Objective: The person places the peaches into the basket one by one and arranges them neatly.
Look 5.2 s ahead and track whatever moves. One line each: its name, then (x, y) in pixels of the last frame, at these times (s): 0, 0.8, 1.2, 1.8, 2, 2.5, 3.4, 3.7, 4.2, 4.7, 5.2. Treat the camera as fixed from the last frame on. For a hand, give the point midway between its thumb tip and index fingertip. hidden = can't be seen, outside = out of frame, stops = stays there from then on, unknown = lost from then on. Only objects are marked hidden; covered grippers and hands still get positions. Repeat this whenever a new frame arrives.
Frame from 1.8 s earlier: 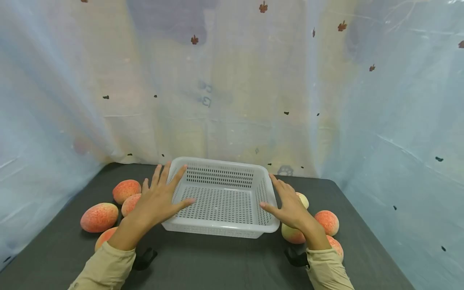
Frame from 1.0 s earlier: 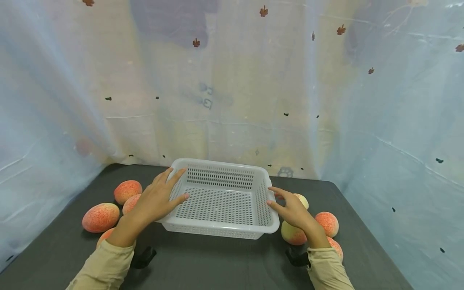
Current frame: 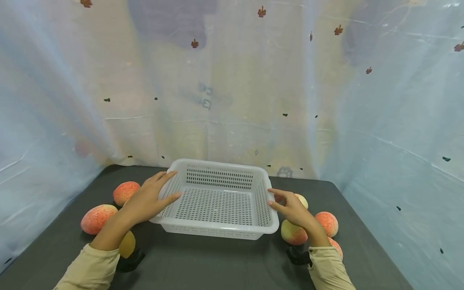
speckled pink and cream peach: (99, 219) (99, 219) (99, 219) (99, 219) (99, 219) (95, 220) (97, 200) (115, 191) (142, 187) (169, 195) (173, 193)
left hand: (175, 183) (155, 186) (141, 191) (117, 194) (108, 195) (101, 205) (95, 194) (111, 186) (141, 185) (170, 192) (177, 191)

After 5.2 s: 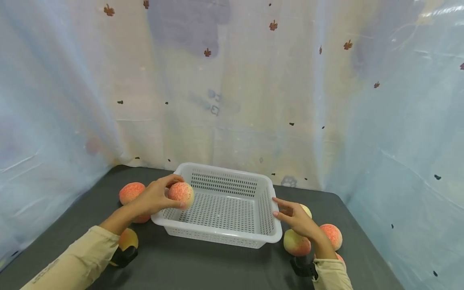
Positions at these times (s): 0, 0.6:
speckled pink and cream peach: (181, 196) (192, 179)
left hand: (182, 194) (194, 175)

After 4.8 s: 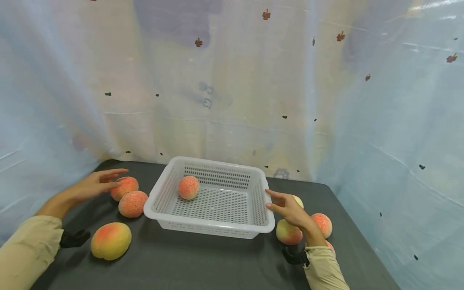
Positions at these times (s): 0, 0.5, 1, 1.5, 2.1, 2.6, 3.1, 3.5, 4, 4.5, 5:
speckled red-orange peach: (125, 188) (125, 188) (124, 188) (124, 187) (118, 181) (124, 165) (137, 161) (146, 159) (160, 165) (175, 177) (179, 184)
left hand: (121, 178) (119, 180) (121, 184) (120, 185) (115, 178) (119, 161) (132, 158) (143, 156) (157, 163) (173, 175) (177, 182)

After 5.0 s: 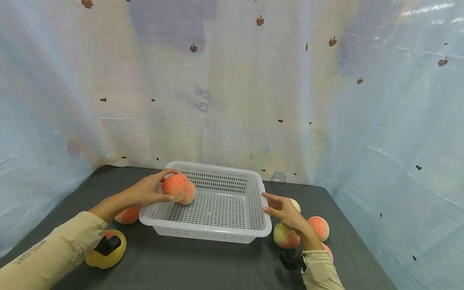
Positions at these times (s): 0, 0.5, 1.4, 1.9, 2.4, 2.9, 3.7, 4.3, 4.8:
speckled red-orange peach: (175, 188) (175, 195) (176, 200) (176, 202) (175, 206) stops
left hand: (173, 186) (174, 194) (174, 199) (174, 203) (174, 206) (173, 207) (175, 194) (154, 185) (134, 191)

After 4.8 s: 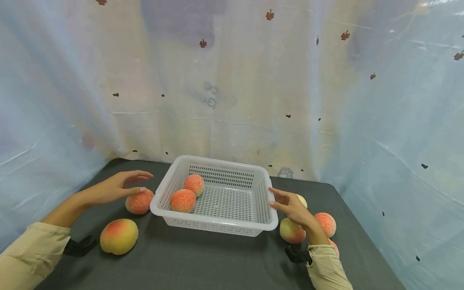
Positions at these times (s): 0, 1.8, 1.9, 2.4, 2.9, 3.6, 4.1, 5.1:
large yellow peach with red blush: (119, 237) (119, 237) (120, 237) (118, 236) (119, 224) (133, 204) (147, 194) (173, 181)
left hand: (144, 184) (117, 229) (116, 229) (115, 228) (115, 216) (125, 197) (140, 188) (168, 175)

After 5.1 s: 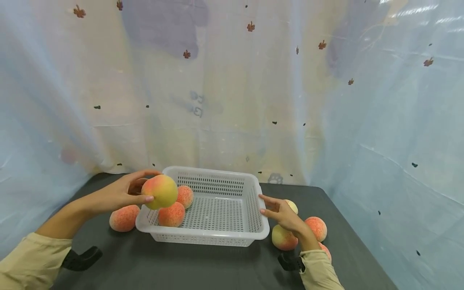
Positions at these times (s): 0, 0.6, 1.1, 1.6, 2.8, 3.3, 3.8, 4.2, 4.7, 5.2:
large yellow peach with red blush: (160, 192) (182, 176) (195, 169) (200, 168) (207, 187) (205, 192) (204, 196) stops
left hand: (155, 186) (176, 172) (190, 164) (197, 164) (206, 185) (204, 191) (201, 193) (202, 193) (204, 182) (199, 176)

